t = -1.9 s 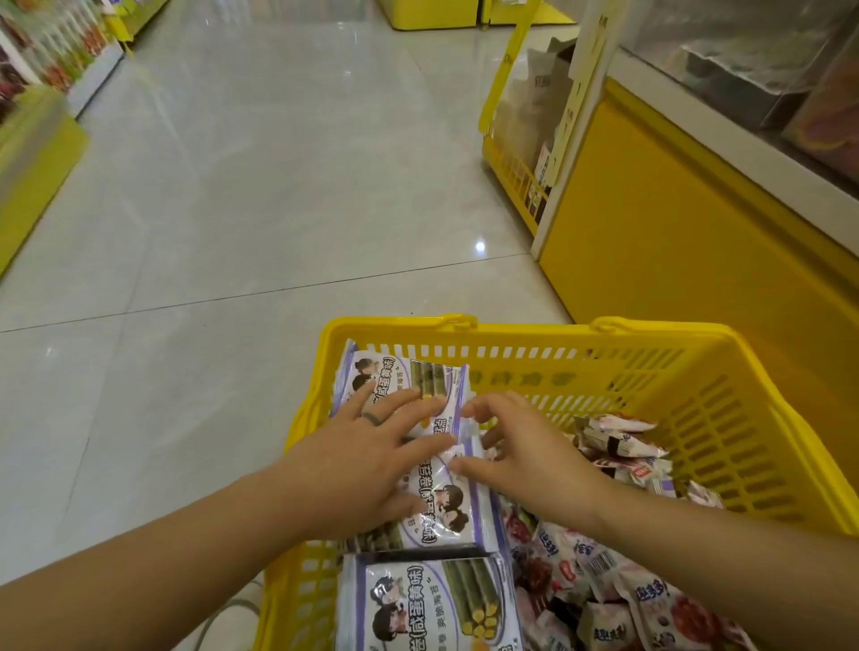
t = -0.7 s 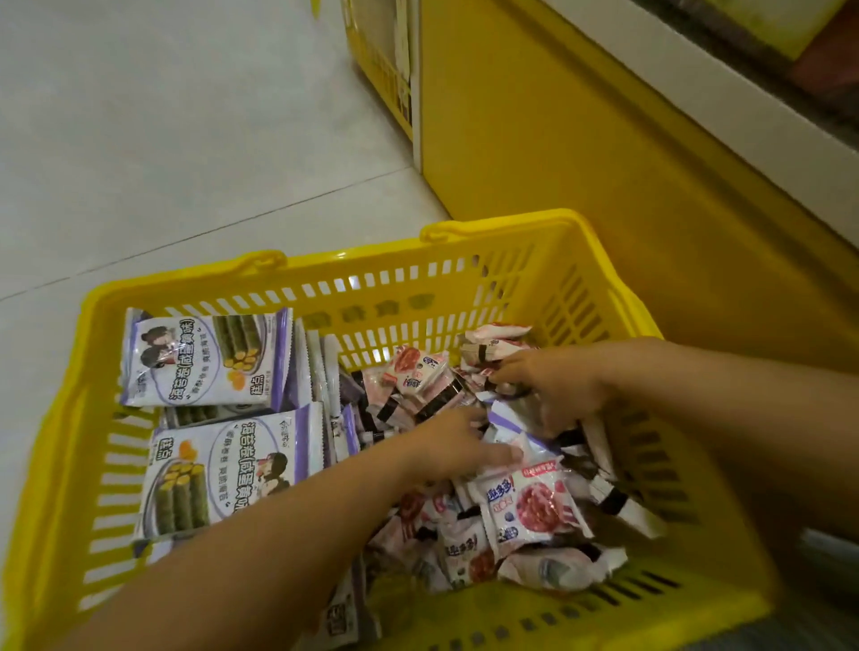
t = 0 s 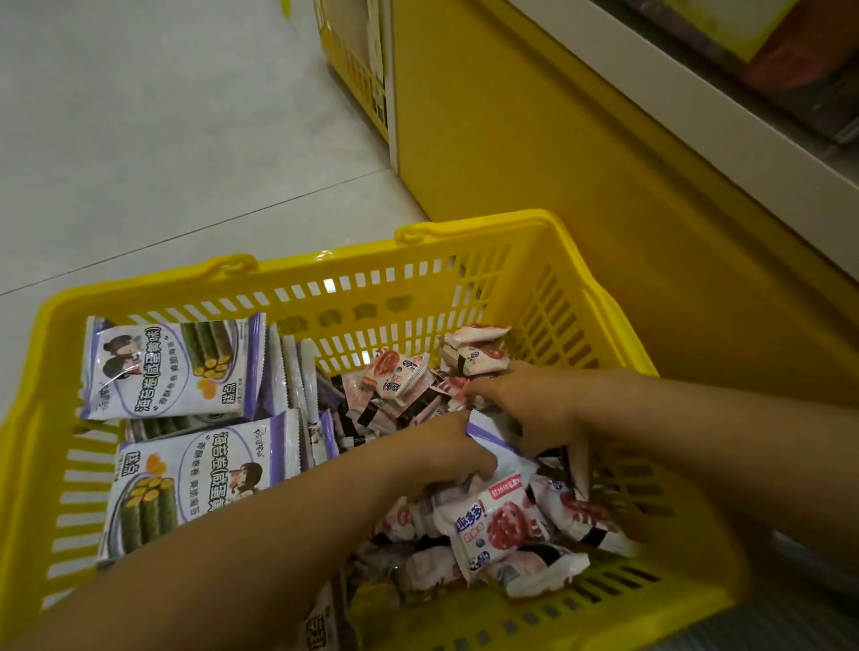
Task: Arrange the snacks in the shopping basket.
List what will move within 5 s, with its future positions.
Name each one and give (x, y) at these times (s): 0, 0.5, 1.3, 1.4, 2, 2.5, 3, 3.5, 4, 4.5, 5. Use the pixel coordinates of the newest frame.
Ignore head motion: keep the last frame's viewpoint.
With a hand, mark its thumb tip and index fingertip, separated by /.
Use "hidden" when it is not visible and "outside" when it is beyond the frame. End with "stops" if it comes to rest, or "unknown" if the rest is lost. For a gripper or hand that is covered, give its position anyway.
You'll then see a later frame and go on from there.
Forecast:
white and purple seaweed roll packet: (497, 446) (445, 381) (38, 426) (133, 475) (241, 577) (280, 578) (281, 617) (254, 596) (255, 602) (268, 610) (270, 605)
white and purple seaweed roll packet: hidden (505, 326) (207, 458) (146, 475) stops
bunch of small pink snack packets: (483, 477) (437, 512) (437, 512) (437, 512) (437, 512) (448, 476) (452, 434) (436, 457) (451, 454) (464, 434) (461, 438)
left hand: (493, 469)/(493, 457) (441, 375)/(448, 347) outside (29, 475)/(15, 382) (203, 592)/(250, 507) (300, 500)/(310, 441) (342, 586)/(368, 493) (291, 549)/(303, 537) (293, 527)/(299, 508) (278, 507)/(278, 511) (279, 508)/(277, 511)
right hand: (518, 448)/(460, 387) (498, 347)/(497, 323) (213, 429)/(268, 380) (233, 408)/(239, 411) (263, 640)/(211, 621) (381, 509)/(371, 450) (378, 515)/(362, 462) (407, 392)/(421, 361) (439, 408)/(439, 379) (354, 432)/(341, 374) (372, 427)/(370, 373)

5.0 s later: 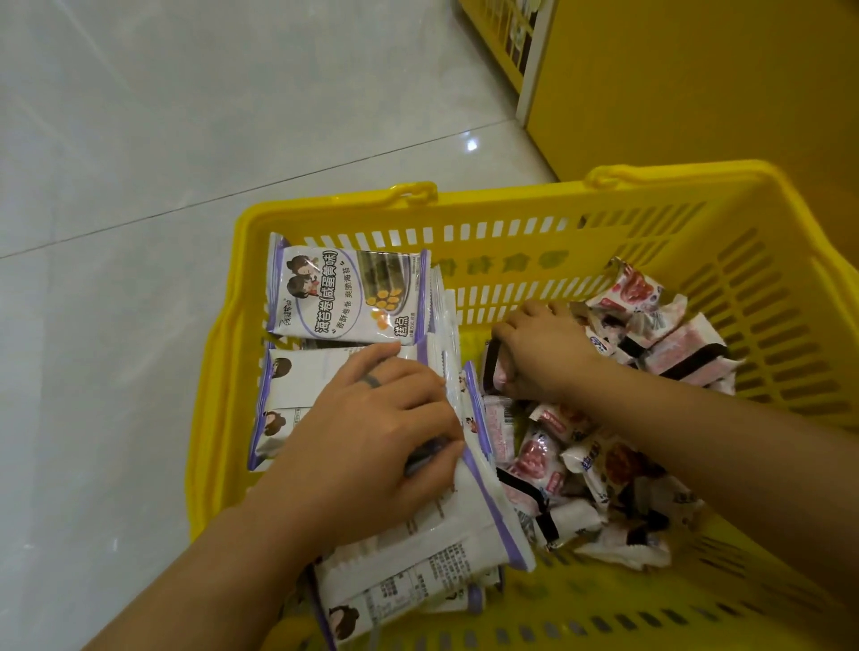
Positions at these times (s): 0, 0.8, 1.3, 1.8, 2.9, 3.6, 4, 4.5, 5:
white and purple seaweed roll packet: (419, 537) (418, 561) (426, 557) (429, 556) (369, 592) (323, 525) stops
bunch of small pink snack packets: (597, 409) (624, 448) (641, 420) (615, 412) (679, 463) (670, 438) (681, 435) (714, 442) (733, 432)
left hand: (461, 444)/(450, 448) (465, 445)/(446, 448) (464, 446)/(450, 448) (467, 445)/(455, 449) (468, 577)/(495, 531) (547, 504)/(518, 386) (554, 500)/(516, 395) (558, 442)/(553, 401) (700, 266)/(642, 234)
right hand: (495, 384)/(494, 330) (760, 500)/(695, 426) (508, 525)/(475, 403) (504, 517)/(482, 425) (735, 504)/(669, 421) (657, 531)/(627, 459) (629, 501)/(586, 437) (657, 514)/(624, 455) (741, 290)/(741, 246)

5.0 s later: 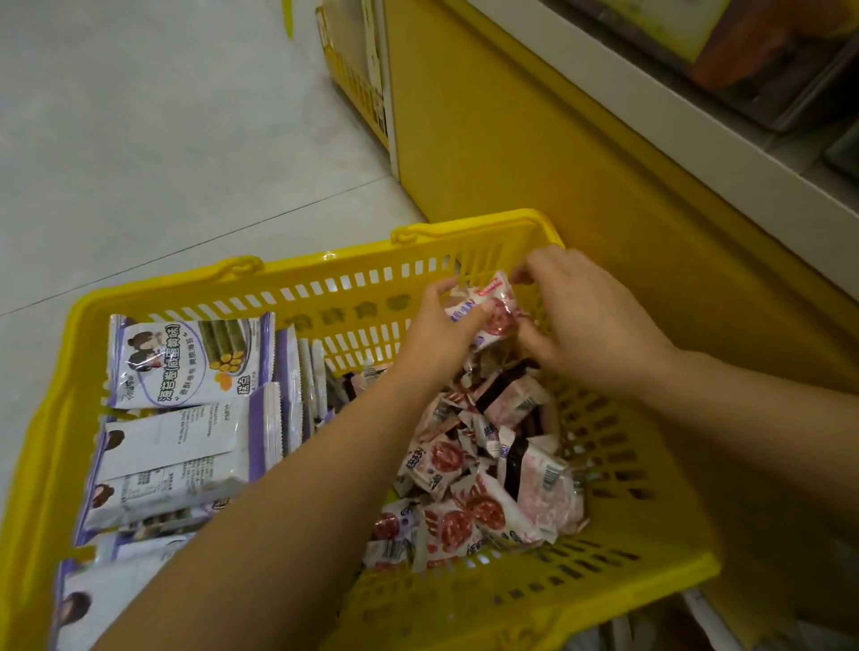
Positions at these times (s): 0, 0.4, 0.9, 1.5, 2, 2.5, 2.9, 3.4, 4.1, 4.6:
bunch of small pink snack packets: (476, 436) (473, 437) (471, 428) (482, 434) (459, 458) (466, 415) (457, 418) (466, 416) (473, 413) (438, 444)
left hand: (494, 297)/(459, 273) (414, 350)/(390, 323) (427, 371)/(374, 352) (455, 385)/(415, 351) (407, 360)/(415, 320) (289, 386)/(302, 357) (287, 383)/(301, 354) (289, 386)/(302, 357) (289, 387)/(302, 359) (317, 379)/(332, 349)
right hand: (511, 315)/(508, 280) (494, 368)/(454, 301) (490, 365)/(452, 306) (494, 366)/(457, 296) (421, 400)/(386, 360) (384, 490)/(358, 432) (377, 474)/(378, 438) (364, 577)/(335, 491) (375, 557)/(380, 523) (389, 437)/(384, 411)

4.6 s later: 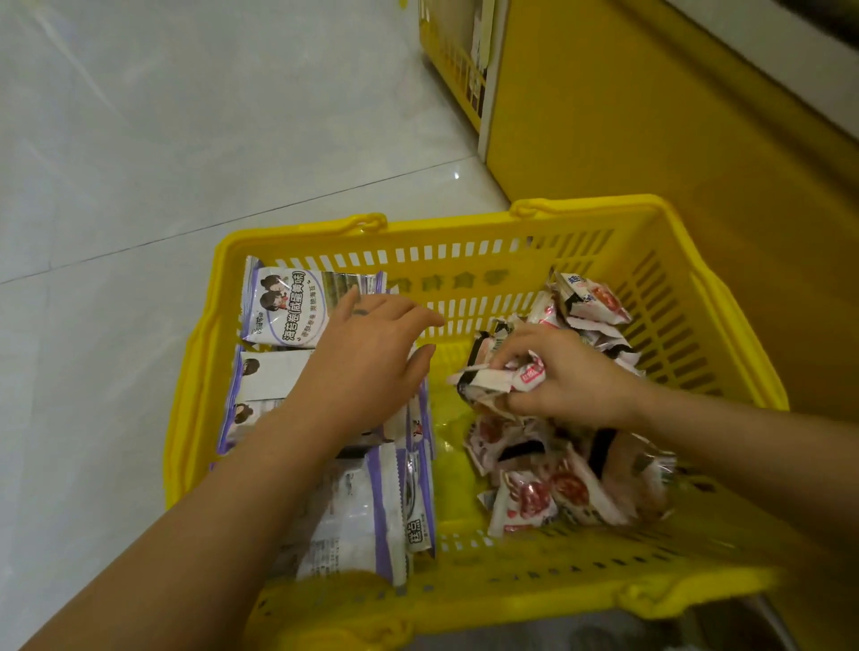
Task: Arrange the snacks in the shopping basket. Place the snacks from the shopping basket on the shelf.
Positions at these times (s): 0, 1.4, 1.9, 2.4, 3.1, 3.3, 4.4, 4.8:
white and purple seaweed roll packet: (342, 521) (342, 521) (342, 521) (342, 521) (342, 521) (342, 521) (323, 419) outside
white and purple seaweed roll packet: (268, 392) (268, 392) (268, 392) (268, 392) (303, 376) (255, 338) (39, 290) (158, 63)
bunch of small pink snack packets: (564, 409) (571, 405) (574, 408) (573, 433) (574, 419) stops
left hand: (433, 336)/(444, 311) (526, 362)/(505, 360) (613, 351)/(624, 314) (504, 319)/(514, 293) (258, 418)/(247, 332) (228, 390)/(221, 304) outside (20, 8)/(129, 42)
right hand: (492, 402)/(487, 377) (630, 407)/(593, 358) (643, 393)/(616, 338) (542, 379)/(524, 335) (331, 419)/(304, 325) (229, 377)/(236, 331) (282, 467)/(338, 416) unknown

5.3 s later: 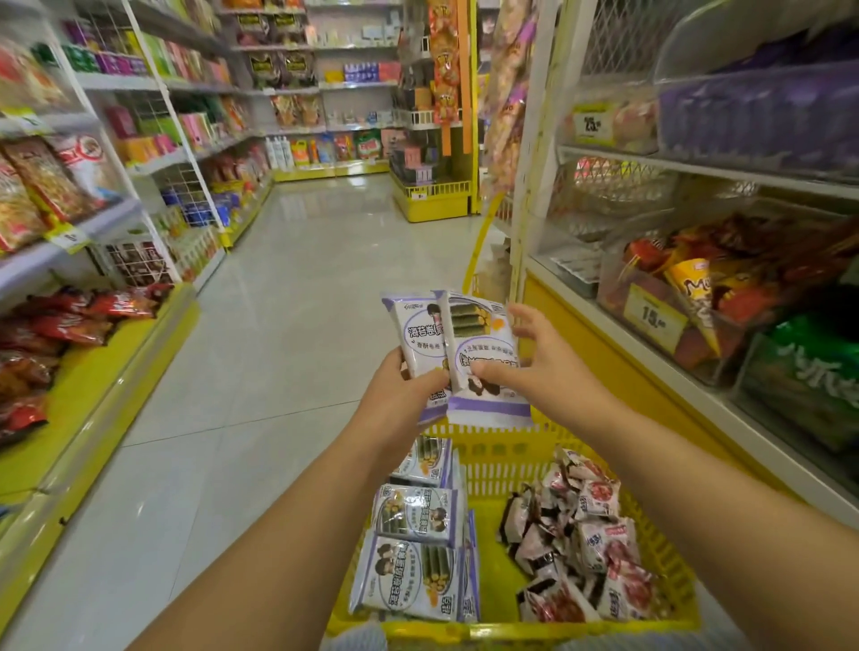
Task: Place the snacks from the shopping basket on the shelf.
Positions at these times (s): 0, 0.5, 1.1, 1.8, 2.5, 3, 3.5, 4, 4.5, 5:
white and purple seaweed roll packet: (483, 362) (521, 422) (461, 370) (491, 391) (518, 440) (525, 477) (541, 455) (546, 467) (542, 476) (594, 379)
white and purple seaweed roll packet: (419, 346) (422, 356) (416, 332) (485, 395) (518, 440) (525, 477) (541, 455) (546, 467) (542, 476) (594, 379)
white and purple seaweed roll packet: (409, 577) (409, 577) (409, 577) (409, 577) (409, 577) (423, 587) (437, 521) (441, 516) (441, 506) (468, 343)
white and purple seaweed roll packet: (416, 513) (416, 513) (416, 513) (416, 513) (416, 513) (416, 513) (416, 513) (416, 513) (432, 530) (485, 372)
left hand: (452, 374)/(443, 350) (404, 346)/(410, 347) (437, 352)/(435, 350) (473, 425)/(493, 381) (423, 469)/(410, 450) (394, 598)/(398, 547) (415, 489)/(421, 476) (460, 528)/(411, 466) (444, 533)/(435, 498) (483, 352)/(479, 334)
right hand: (466, 366)/(494, 308) (510, 409)/(492, 370) (488, 356)/(505, 358) (524, 376)/(502, 366) (513, 441)/(529, 402) (514, 477)/(527, 424) (534, 457)/(552, 407) (539, 468)/(548, 428) (536, 478)/(548, 436) (592, 385)/(610, 358)

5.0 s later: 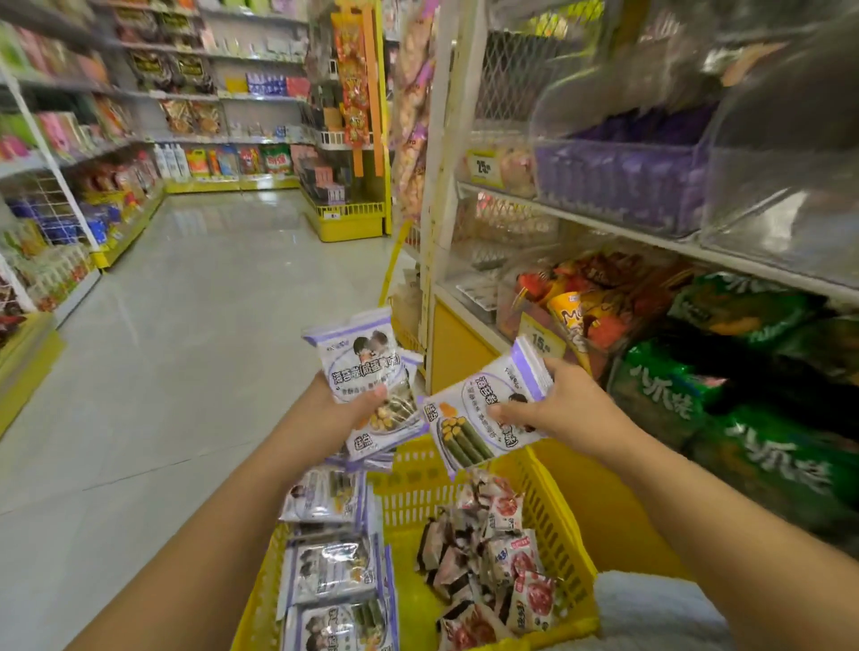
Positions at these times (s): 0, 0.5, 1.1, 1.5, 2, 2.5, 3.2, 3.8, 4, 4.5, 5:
white and purple seaweed roll packet: (489, 409) outside (808, 169) (806, 178) (806, 178) (806, 178) (806, 178) (806, 178) hidden hidden hidden
white and purple seaweed roll packet: (489, 409) outside (813, 166) (821, 172) (821, 172) (821, 172) (821, 172) (821, 172) hidden hidden hidden
white and purple seaweed roll packet: (369, 383) (608, 101) (677, 10) outside outside outside (823, 133) outside hidden hidden hidden
white and purple seaweed roll packet: (383, 416) (624, 134) (674, 24) outside outside outside (842, 119) outside hidden hidden hidden
white and purple seaweed roll packet: (331, 566) (331, 566) (331, 566) (331, 566) (331, 566) (331, 566) (331, 566) (331, 566) (331, 566) (331, 566) (329, 543)
left hand: (386, 388)/(384, 369) (571, 130)/(528, 55) (652, 43)/outside outside outside outside (796, 128)/(819, 66) (454, 436)/(466, 420) (353, 489)/(360, 471) (339, 498)/(329, 462) (315, 493)/(322, 478)
right hand: (486, 415)/(502, 388) outside (750, 135)/(813, 102) outside outside outside outside (527, 457)/(519, 449) (459, 509)/(453, 499) (365, 560)/(387, 539) (351, 560)/(381, 548)

